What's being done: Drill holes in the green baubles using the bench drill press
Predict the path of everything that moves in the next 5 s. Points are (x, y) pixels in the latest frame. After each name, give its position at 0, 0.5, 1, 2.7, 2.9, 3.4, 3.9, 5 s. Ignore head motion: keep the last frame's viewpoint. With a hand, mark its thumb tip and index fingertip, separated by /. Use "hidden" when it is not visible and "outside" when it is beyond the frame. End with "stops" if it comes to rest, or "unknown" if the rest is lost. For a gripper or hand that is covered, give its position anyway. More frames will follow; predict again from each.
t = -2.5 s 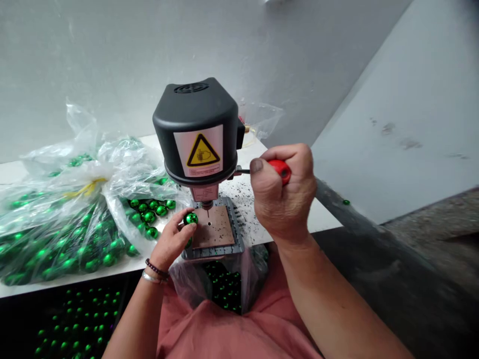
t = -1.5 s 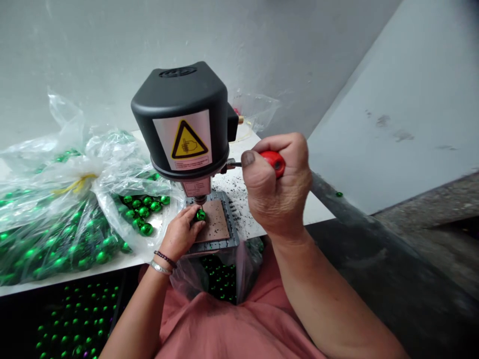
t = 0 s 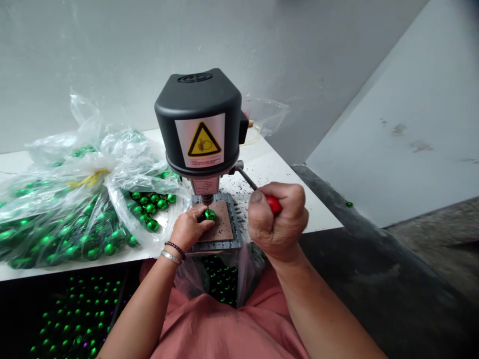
drill press feed lever with red knob: (271, 204) (261, 216) (279, 158) (280, 165) (281, 166) (276, 116) (268, 105) (271, 105)
shiny green bauble: (210, 215) (209, 215) (207, 225) hidden hidden hidden hidden hidden
left hand: (211, 221)/(210, 209) (211, 222)/(210, 210) (208, 231)/(207, 216) unknown
right hand: (254, 197)/(257, 198) (247, 210)/(252, 208) (258, 144)/(265, 158) (258, 154)/(263, 163) (259, 157)/(262, 163) (256, 101)/(267, 124) (250, 87)/(263, 113) (250, 89)/(266, 112)

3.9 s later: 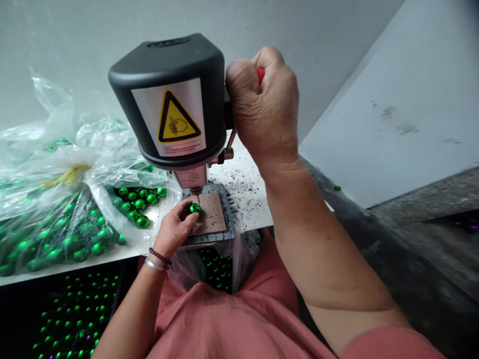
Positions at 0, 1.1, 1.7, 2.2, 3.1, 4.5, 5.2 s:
drill press feed lever with red knob: (258, 77) (261, 76) (263, 81) (265, 189) (272, 174) (272, 131) (271, 120)
shiny green bauble: hidden hidden hidden hidden hidden (150, 197) (197, 214)
left hand: (198, 214)/(197, 203) (199, 209)/(198, 201) (207, 213)/(205, 201) (206, 215)/(206, 202) (207, 214)/(203, 205) (151, 197)/(157, 193) (197, 222)/(196, 204)
right hand: (236, 53)/(253, 87) (236, 54)/(256, 86) (238, 66)/(255, 94) (245, 179)/(253, 182) (246, 165)/(251, 168) (245, 120)/(252, 128) (246, 102)/(252, 123)

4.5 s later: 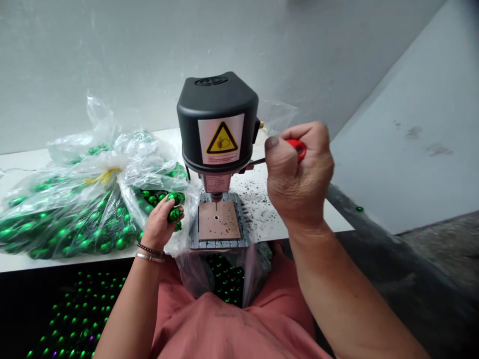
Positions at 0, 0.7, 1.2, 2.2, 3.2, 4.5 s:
drill press feed lever with red knob: (295, 150) (295, 141) (295, 143) (297, 144) (295, 166) (284, 207)
shiny green bauble: (172, 199) (214, 220) (205, 219) (213, 215) (217, 214) (217, 215)
left hand: (174, 200)/(178, 197) (214, 227)/(213, 210) (208, 225)/(206, 210) (213, 221)/(213, 207) (220, 219)/(217, 209) (220, 221)/(219, 212)
right hand: (273, 140)/(277, 146) (275, 127)/(277, 142) (273, 129)/(280, 143) (271, 133)/(280, 144) (272, 158)/(280, 167) (265, 196)/(269, 195)

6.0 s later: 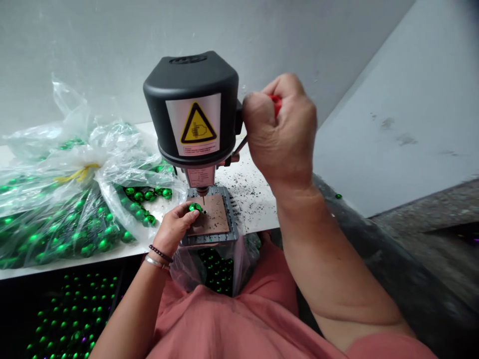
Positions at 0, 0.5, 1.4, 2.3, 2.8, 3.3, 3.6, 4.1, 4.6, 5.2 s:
drill press feed lever with red knob: (275, 105) (265, 90) (272, 186) (262, 204) (274, 109) (275, 109) (276, 111) (276, 113) (276, 118) (271, 100)
shiny green bauble: (195, 208) (200, 210) (206, 209) (206, 209) (205, 224) hidden hidden hidden hidden hidden
shiny green bauble: hidden hidden hidden hidden hidden hidden hidden (163, 193) (166, 196) (182, 204)
shiny green bauble: hidden hidden hidden hidden hidden hidden hidden (169, 211) (172, 215) (176, 221)
left hand: (202, 211)/(200, 206) (204, 213)/(200, 203) (210, 214)/(208, 208) (210, 215)/(208, 203) (209, 230)/(209, 220) (165, 190)/(160, 189) (177, 200)/(170, 193) (166, 217)/(170, 204) (170, 203)/(168, 191) (183, 206)/(185, 199)
right hand: (253, 92)/(263, 114) (244, 76)/(259, 99) (253, 172)/(260, 178) (245, 199)/(249, 199) (250, 96)/(258, 116) (250, 94)/(256, 116) (252, 95)/(256, 116) (251, 99)/(257, 116) (253, 105)/(258, 119) (249, 84)/(259, 109)

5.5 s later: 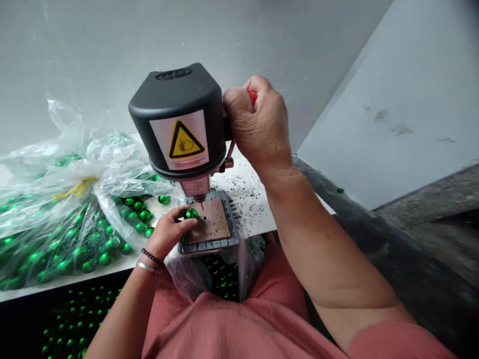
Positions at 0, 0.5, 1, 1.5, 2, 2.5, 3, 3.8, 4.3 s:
drill press feed lever with red knob: (251, 98) (252, 98) (253, 98) (253, 99) (252, 100) (269, 163) (263, 201) (261, 205) (263, 124)
shiny green bauble: (192, 214) (201, 215) (203, 214) (200, 212) (206, 215) (205, 215) (205, 215) (206, 216) (208, 253)
left hand: (197, 220)/(194, 209) (205, 222)/(202, 208) (205, 218)/(202, 207) (204, 215)/(201, 207) (208, 221)/(206, 209) (208, 222)/(205, 207) (208, 222)/(205, 208) (208, 223)/(205, 208) (209, 258)/(210, 242)
right hand: (229, 82)/(245, 108) (229, 83)/(246, 108) (231, 84)/(246, 108) (229, 84)/(247, 108) (230, 85)/(246, 108) (246, 150)/(255, 161) (243, 191)/(250, 192) (245, 196)/(247, 197) (239, 113)/(251, 131)

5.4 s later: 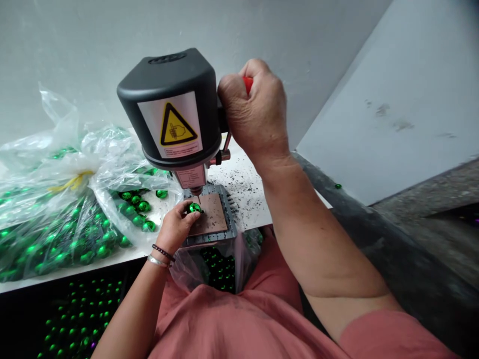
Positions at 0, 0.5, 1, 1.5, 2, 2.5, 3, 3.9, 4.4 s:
drill press feed lever with red knob: (246, 85) (246, 85) (261, 128) (259, 189) (257, 197) (263, 168) (254, 100) stops
shiny green bauble: (194, 208) (203, 209) (204, 208) (203, 209) (203, 209) (203, 209) hidden hidden hidden
shiny green bauble: (162, 194) (162, 194) (162, 194) (162, 194) (162, 194) (162, 194) (162, 194) (157, 195) (176, 212)
left hand: (199, 213)/(197, 204) (206, 215)/(202, 202) (206, 214)/(203, 200) (207, 215)/(204, 201) (207, 215)/(205, 202) (206, 215)/(203, 201) (177, 217)/(177, 206) (163, 199)/(161, 193) (172, 212)/(177, 210)
right hand: (225, 72)/(242, 94) (224, 71)/(241, 94) (237, 117)/(249, 130) (239, 179)/(246, 181) (239, 190)/(242, 187) (242, 162)/(244, 166) (233, 88)/(239, 110) stops

